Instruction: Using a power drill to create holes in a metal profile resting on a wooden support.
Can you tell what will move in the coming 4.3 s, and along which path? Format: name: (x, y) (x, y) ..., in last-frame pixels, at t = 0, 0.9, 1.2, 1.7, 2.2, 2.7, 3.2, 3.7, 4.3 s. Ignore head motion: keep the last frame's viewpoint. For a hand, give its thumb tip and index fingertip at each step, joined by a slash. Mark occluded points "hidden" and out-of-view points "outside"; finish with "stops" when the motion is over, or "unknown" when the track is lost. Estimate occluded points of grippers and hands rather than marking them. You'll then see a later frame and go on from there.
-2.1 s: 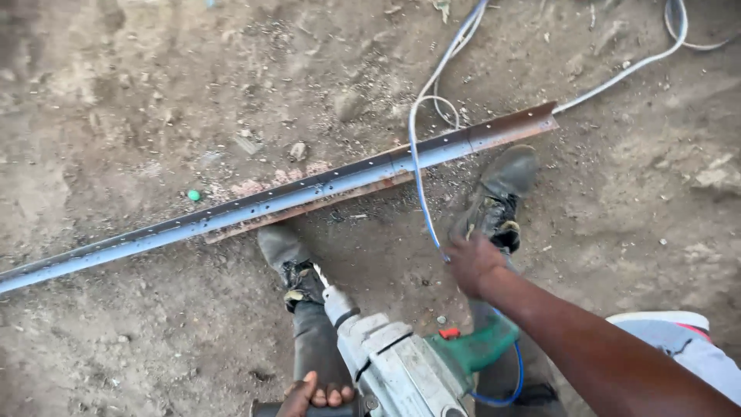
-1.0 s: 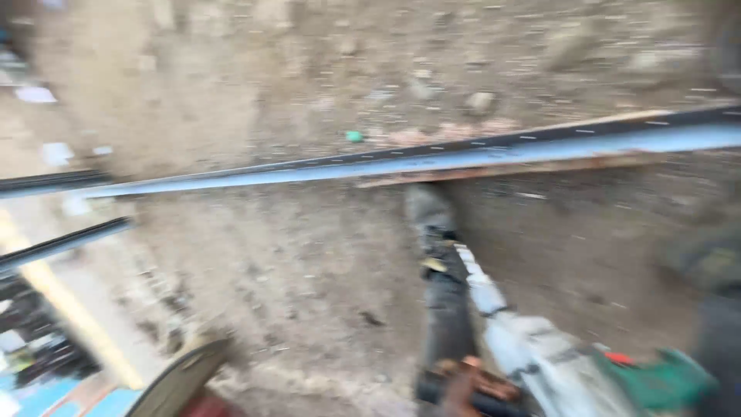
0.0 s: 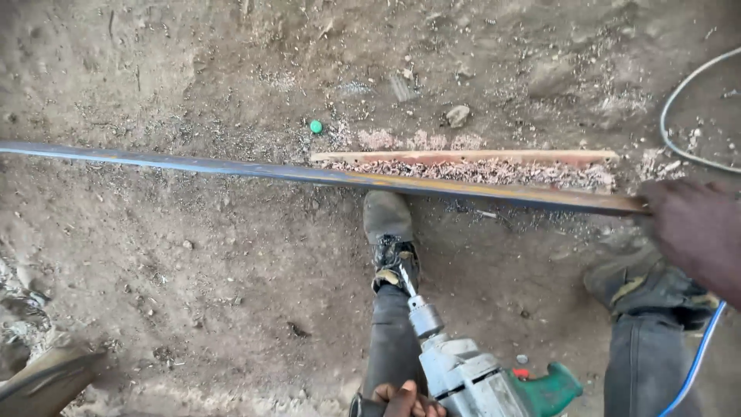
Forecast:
gray and green power drill: (477, 385) (484, 365) (482, 366) (481, 359) (480, 376) (468, 354) (559, 345) (680, 342) (687, 329)
long metal angle profile: (324, 176) (313, 163) (311, 160) (307, 165) (311, 178) (319, 168) stops
left hand: (413, 384)/(407, 403) (416, 366)/(413, 375) (414, 362)/(418, 384) (417, 364)/(421, 376) (410, 342)/(413, 356) (400, 332)/(403, 334) (450, 294)/(446, 307) (579, 244)/(571, 255) (618, 215)/(615, 219)
right hand: (640, 215)/(664, 216) (565, 203)/(564, 148) (563, 191)/(560, 152) (561, 205)/(570, 166) (562, 203)/(571, 167) (558, 247)/(571, 201) (658, 394)/(629, 338) outside (727, 410)/(725, 329)

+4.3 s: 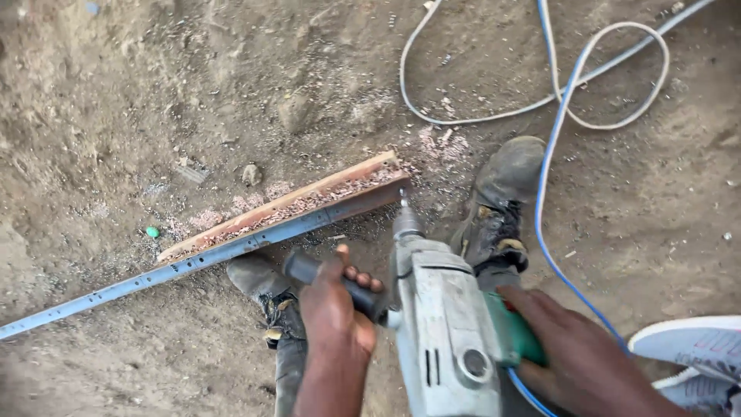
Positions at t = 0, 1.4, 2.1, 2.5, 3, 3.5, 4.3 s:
gray and green power drill: (446, 319) (433, 303) (444, 301) (444, 295) (446, 289) (447, 285) (468, 289)
left hand: (348, 247)/(344, 253) (341, 245)/(341, 251) (347, 258)/(339, 262) (346, 259)/(347, 268) (349, 259)/(352, 264) (350, 259)/(356, 264) (377, 274)/(370, 288)
right hand: (518, 367)/(500, 291) (504, 332)/(494, 306) (523, 323)/(510, 279) (530, 300)/(515, 264) (532, 291)/(523, 265) (539, 283)/(526, 257) (530, 254)/(521, 238)

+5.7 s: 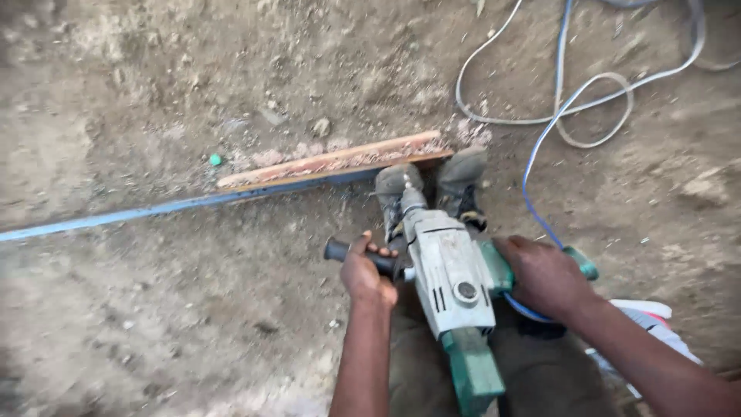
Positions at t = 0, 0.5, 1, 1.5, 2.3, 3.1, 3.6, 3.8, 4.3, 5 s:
gray and green power drill: (452, 269) (454, 251) (412, 240) (415, 237) (408, 234) (418, 229) (408, 227) (417, 229) (413, 229) (415, 235)
left hand: (370, 236)/(370, 248) (378, 217)/(378, 227) (349, 199)/(348, 204) (349, 206)/(349, 211) (341, 212)/(343, 218) (343, 212)/(350, 219) (346, 213)/(354, 218) (348, 213)/(352, 218) stops
right hand: (517, 279)/(502, 255) (508, 276)/(496, 253) (465, 263)/(452, 240) (469, 247)/(458, 232) (457, 238)/(456, 220) (463, 229)/(464, 215) (465, 224)/(462, 212) (466, 223)/(460, 212) (461, 225)/(458, 212) (467, 231)/(460, 212)

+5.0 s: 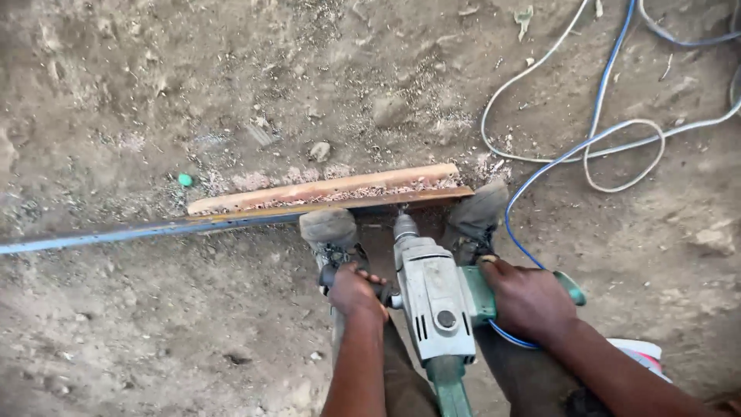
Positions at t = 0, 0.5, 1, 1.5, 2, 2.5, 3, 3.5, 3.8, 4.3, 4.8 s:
gray and green power drill: (435, 298) (430, 296) (419, 313) (403, 309) (407, 311) (403, 309) (395, 273) (431, 261) (431, 259) (433, 255) (424, 260)
left hand: (357, 267)/(356, 274) (354, 260)/(356, 268) (340, 269)/(340, 281) (326, 259)/(328, 274) (329, 262)/(330, 276) (325, 265)/(326, 275) (309, 261)/(312, 249) (318, 240)/(329, 248) (331, 228)/(331, 235) (324, 228)/(306, 227) (335, 247)/(337, 236)
right hand: (496, 297)/(488, 274) (495, 309)/(486, 286) (481, 332)/(464, 300) (462, 330)/(444, 295) (464, 328)/(448, 294) (466, 323)/(451, 292) (453, 273)/(451, 258) (473, 256)/(477, 242) (472, 255)/(480, 266) (469, 259)/(468, 239) (471, 250)/(471, 250)

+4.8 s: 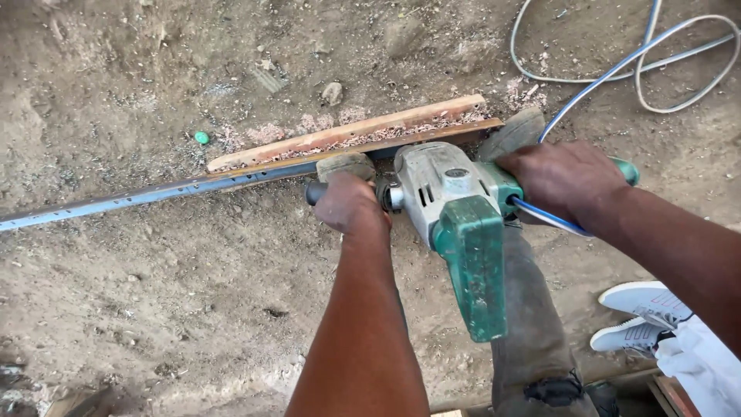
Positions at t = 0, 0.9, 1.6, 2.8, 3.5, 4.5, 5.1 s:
gray and green power drill: (449, 195) (452, 201) (452, 202) (459, 203) (462, 200) (472, 191) (476, 187)
left hand: (354, 189)/(355, 177) (347, 193)/(365, 188) (356, 192)/(352, 186) (359, 204)/(369, 209) (370, 204)/(372, 204) (362, 185)/(364, 190) (375, 186)/(381, 200)
right hand: (501, 179)/(501, 180) (495, 186)/(500, 180) (501, 188)/(506, 181) (511, 183)/(497, 172) (515, 184)/(499, 172) (528, 174)/(503, 164) (523, 186)/(507, 165)

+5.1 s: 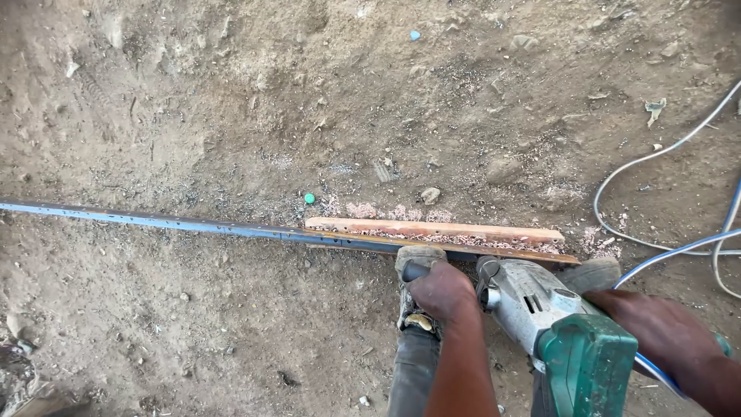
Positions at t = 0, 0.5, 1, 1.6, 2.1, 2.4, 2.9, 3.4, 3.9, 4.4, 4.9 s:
gray and green power drill: (548, 310) (536, 307) (521, 351) (516, 357) (522, 352) (520, 355) (522, 352) (513, 350) (522, 346) (505, 343) (497, 336)
left hand: (447, 280)/(450, 295) (439, 270)/(436, 275) (430, 311)/(440, 315) (433, 301)/(429, 297) (434, 298)/(428, 295) (431, 294)/(439, 307) (438, 302)/(431, 299) (434, 301)/(432, 298) (434, 303)/(438, 297) (422, 321)/(426, 316) (426, 304)/(434, 307)
right hand: (597, 324)/(581, 300) (594, 320)/(575, 302) (590, 362)/(579, 339) (594, 373)/(577, 350) (589, 368)/(581, 351) (588, 376)/(582, 360) (586, 368)/(581, 350) (583, 365)/(578, 350) (596, 365)/(588, 347) (593, 365)/(584, 347) (586, 352)/(586, 352)

